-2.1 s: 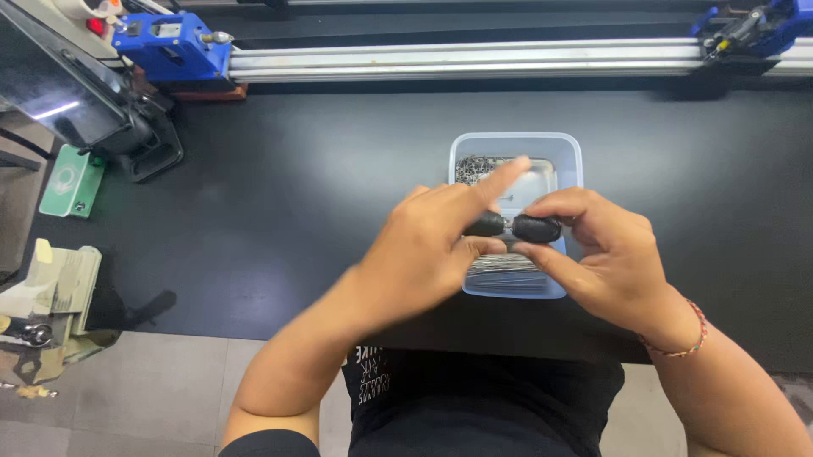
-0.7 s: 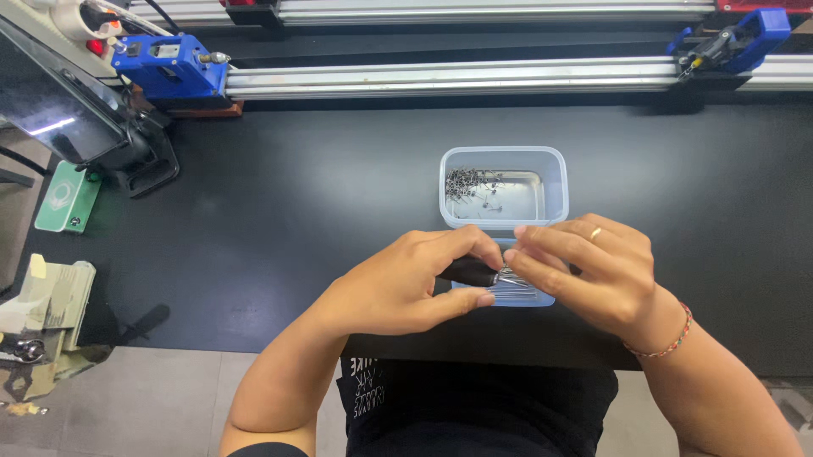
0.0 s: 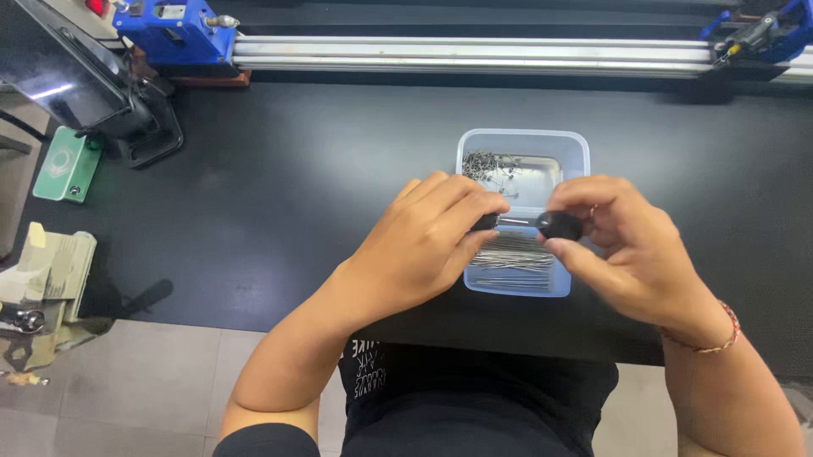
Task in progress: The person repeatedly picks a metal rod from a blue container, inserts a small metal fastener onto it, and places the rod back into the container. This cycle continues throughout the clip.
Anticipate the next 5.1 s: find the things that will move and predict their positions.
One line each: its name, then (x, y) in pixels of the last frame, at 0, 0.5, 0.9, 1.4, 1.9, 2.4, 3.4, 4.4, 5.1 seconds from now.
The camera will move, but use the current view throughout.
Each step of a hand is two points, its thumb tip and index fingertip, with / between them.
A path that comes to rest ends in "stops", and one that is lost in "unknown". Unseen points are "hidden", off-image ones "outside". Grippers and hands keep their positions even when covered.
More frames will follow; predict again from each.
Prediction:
black-handled tool with metal pin: (483, 221) (487, 222) (496, 231) (499, 226) (500, 226) (494, 227) (501, 219) (457, 199) (497, 248)
black oval winding knob: (560, 226) (542, 223) (536, 226) (547, 231) (553, 234) (552, 236) (554, 224) hidden hidden
thin metal rod: (500, 231) (507, 245) (512, 256) (519, 269) (524, 258) (524, 252) (525, 221) hidden hidden
left hand: (488, 231)/(501, 213) (490, 226)/(500, 210) (500, 231)/(510, 216) (497, 222)/(535, 212) (477, 226)/(541, 215) (506, 226)/(539, 218) (507, 238)/(537, 165) (476, 222)/(493, 171) (515, 270)/(526, 247)
right hand: (552, 244)/(556, 205) (550, 243)/(555, 225) (555, 239)/(528, 246) (568, 192)/(554, 287) (567, 193)/(571, 281) (574, 201)/(561, 283) (539, 245)/(553, 207) (532, 250)/(543, 254) (542, 231)/(543, 239)

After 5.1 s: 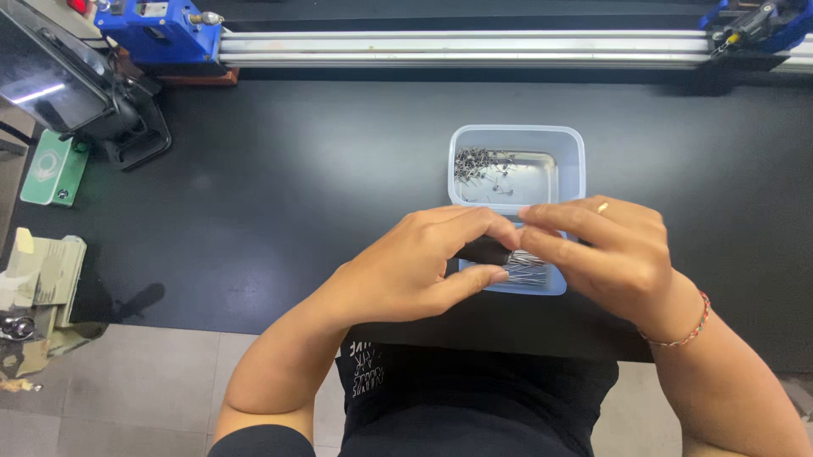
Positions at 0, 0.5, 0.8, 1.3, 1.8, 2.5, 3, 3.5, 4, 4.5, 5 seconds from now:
black-handled tool with metal pin: (483, 251) (482, 223) (483, 224) (480, 228) (466, 221) (485, 227) (487, 229) (471, 227) (468, 237) (475, 235) (478, 232)
black oval winding knob: hidden (559, 236) (529, 223) (519, 226) (523, 228) (535, 227) (534, 227) (532, 234) (564, 235) stops
thin metal rod: (521, 256) (510, 249) (504, 245) (494, 237) (502, 252) (504, 229) (503, 229) (502, 237) (504, 237) (510, 235) (512, 234)
left hand: (501, 274)/(512, 250) (483, 222)/(488, 214) (485, 223)/(493, 210) (491, 240)/(494, 210) (456, 219)/(505, 207) (489, 223)/(508, 179) (476, 219)/(505, 198) (462, 222)/(508, 215) (494, 261)/(501, 159) (500, 258)/(506, 190) (498, 248)/(507, 195)
right hand: (529, 233)/(530, 241) (548, 246)/(560, 245) (535, 245)/(534, 222) (541, 247)/(517, 236) (554, 208)/(520, 207) (531, 245)/(540, 211) (524, 246)/(538, 208) (512, 254)/(530, 217) (544, 251)/(561, 228) (526, 239)/(521, 241) (526, 243)/(527, 224)

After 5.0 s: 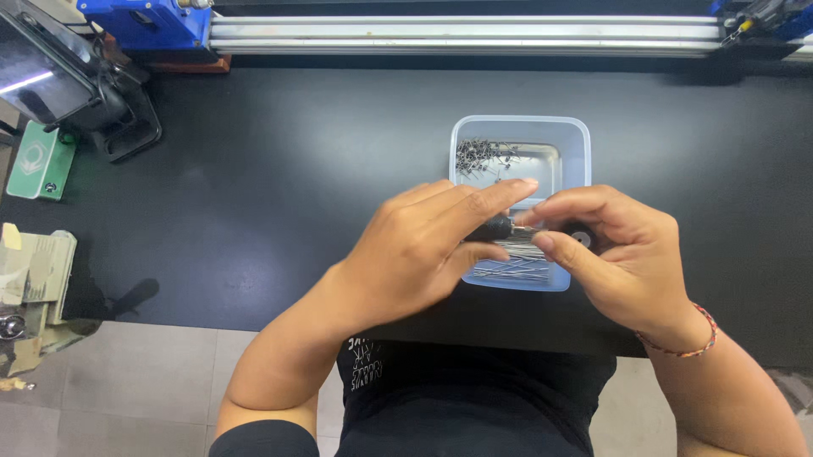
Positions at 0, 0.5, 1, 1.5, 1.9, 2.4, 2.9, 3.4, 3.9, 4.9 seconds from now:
black-handled tool with metal pin: (489, 228) (454, 186) (481, 264) (491, 257) (483, 223) (485, 219) (487, 222) (501, 232) (506, 222) (502, 222)
black oval winding knob: (579, 236) hidden hidden hidden (577, 234) (552, 211) (527, 220) (545, 228) (547, 223) (551, 221)
thin metal rod: hidden hidden (526, 273) (532, 264) (523, 252) (512, 238) (501, 225) (517, 232) (523, 223) (520, 223)
left hand: (509, 245)/(521, 190) (456, 200)/(476, 159) (509, 295)/(517, 262) (512, 281)/(528, 256) (492, 237)/(504, 212) (488, 224)/(498, 206) (484, 225)/(500, 207) (509, 228)/(522, 205) (488, 207)/(531, 154) (513, 221)/(530, 164)
right hand: (536, 238)/(538, 219) (540, 251)/(542, 262) (548, 255)/(519, 262) (539, 244)/(530, 247) (575, 250)/(558, 245) (562, 228)/(564, 207) (548, 227)/(538, 214) (569, 191)/(544, 272) (571, 206)/(570, 271) (551, 235)/(553, 212)

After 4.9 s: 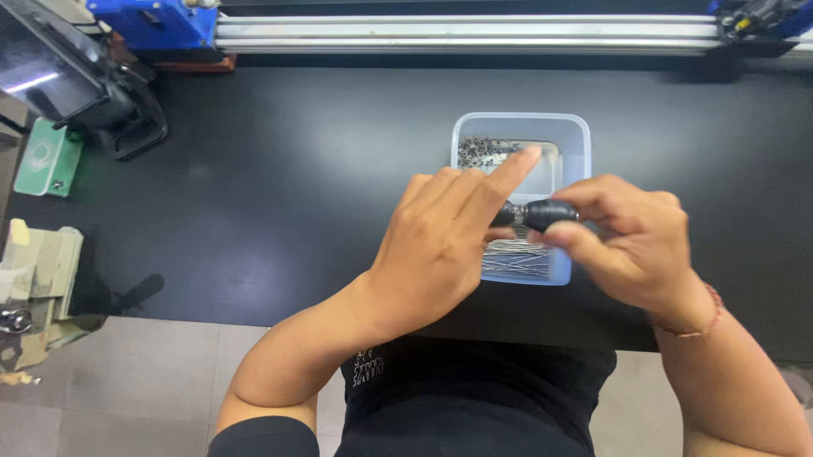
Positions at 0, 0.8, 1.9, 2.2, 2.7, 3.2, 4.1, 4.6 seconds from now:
black-handled tool with metal pin: (502, 215) (486, 218) (467, 165) (466, 188) (488, 247) (494, 225) (491, 219) (492, 218)
black oval winding knob: (550, 215) (554, 218) (563, 239) (570, 237) (582, 233) (595, 229) (529, 217) (552, 226)
thin metal rod: hidden hidden hidden hidden (528, 248) hidden hidden (523, 266)
left hand: (513, 213)/(529, 157) (512, 246)/(524, 149) (434, 165)/(470, 135) (476, 206)/(489, 155) (511, 278)/(517, 245) (503, 238)/(514, 217) (481, 217)/(501, 203) (496, 212)/(536, 206)
right hand: (550, 228)/(552, 207) (539, 241)/(549, 201) (509, 232)/(512, 235) (523, 241)/(543, 259) (546, 227)/(538, 236) (544, 228)/(555, 173) (557, 228)/(539, 210) (572, 192)/(565, 282)

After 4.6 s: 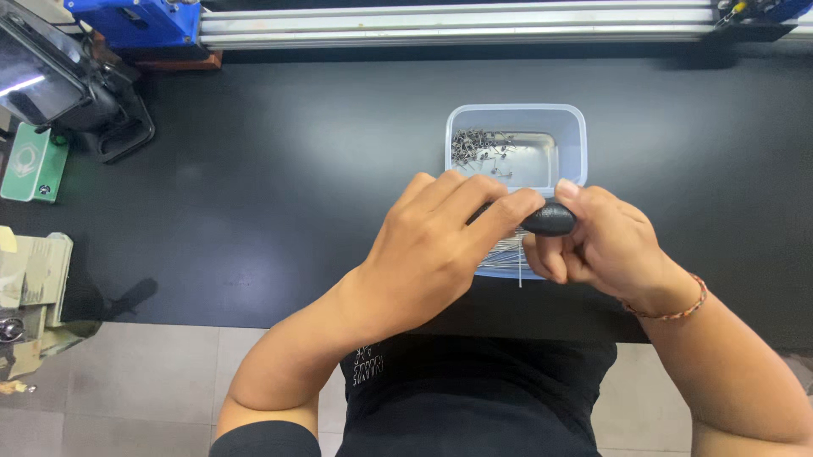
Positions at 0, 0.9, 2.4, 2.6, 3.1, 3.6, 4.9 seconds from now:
black-handled tool with metal pin: (486, 213) (496, 213) (476, 219) (482, 215) (479, 209) (459, 187) (469, 227)
black oval winding knob: (549, 220) (539, 214) (582, 213) (575, 209) hidden hidden (613, 226)
thin metal rod: (520, 261) (513, 215) (516, 214) (515, 215) (523, 210) hidden hidden
left hand: (491, 208)/(531, 200) (504, 202)/(521, 149) (506, 242)/(521, 160) (507, 243)/(521, 161) (500, 233)/(510, 167) (465, 200)/(480, 152) (480, 249)/(498, 212)
right hand: (568, 184)/(563, 276) (560, 198)/(556, 254) (562, 227)/(588, 207) (552, 214)/(540, 200) (537, 208)/(524, 207) (532, 236)/(540, 251) (557, 216)/(562, 213)

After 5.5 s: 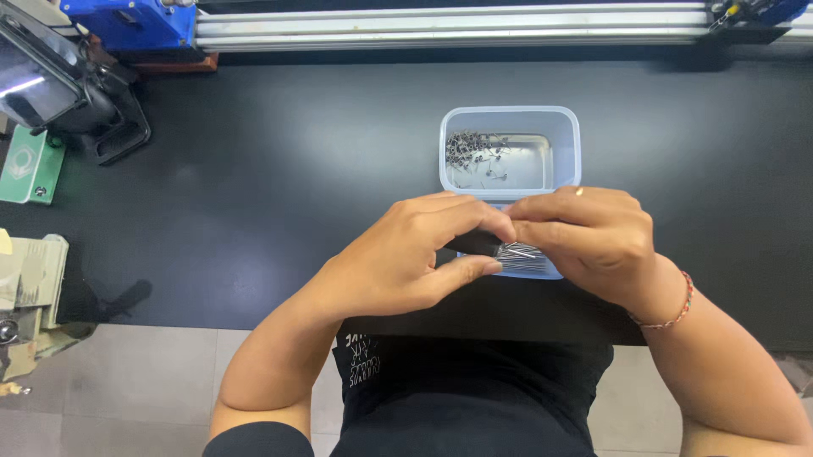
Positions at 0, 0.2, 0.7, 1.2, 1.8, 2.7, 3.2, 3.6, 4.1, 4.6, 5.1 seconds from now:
black-handled tool with metal pin: (474, 242) (478, 231) (474, 217) (475, 217) (500, 202) (472, 201) (475, 204) (471, 205) (424, 161) (457, 238) (448, 218)
black oval winding knob: (588, 221) (584, 219) (512, 214) (528, 219) (549, 203) (534, 208) (531, 213) (538, 205) (551, 215) (564, 224) (576, 233)
thin metal rod: (512, 250) (505, 242) (487, 221) (509, 257) (516, 207) (503, 214) (504, 210) (504, 206) hidden hidden hidden
left hand: (498, 266)/(509, 241) (494, 248)/(504, 225) (472, 217)/(486, 200) (488, 226)/(489, 201) (494, 198)/(527, 140) (452, 207)/(506, 192) (459, 206)/(513, 194) (496, 237)/(501, 115) (436, 178)/(447, 131) (466, 256)/(471, 230) (462, 232)/(478, 207)
right hand: (526, 222)/(511, 234) (525, 214)/(538, 173) (521, 233)/(523, 212) (539, 248)/(523, 200) (545, 224)/(556, 182) (536, 245)/(556, 179) (557, 195)/(537, 181) (521, 226)/(532, 195) (544, 247)/(535, 256) (515, 244)/(517, 248) (519, 242)/(528, 241)

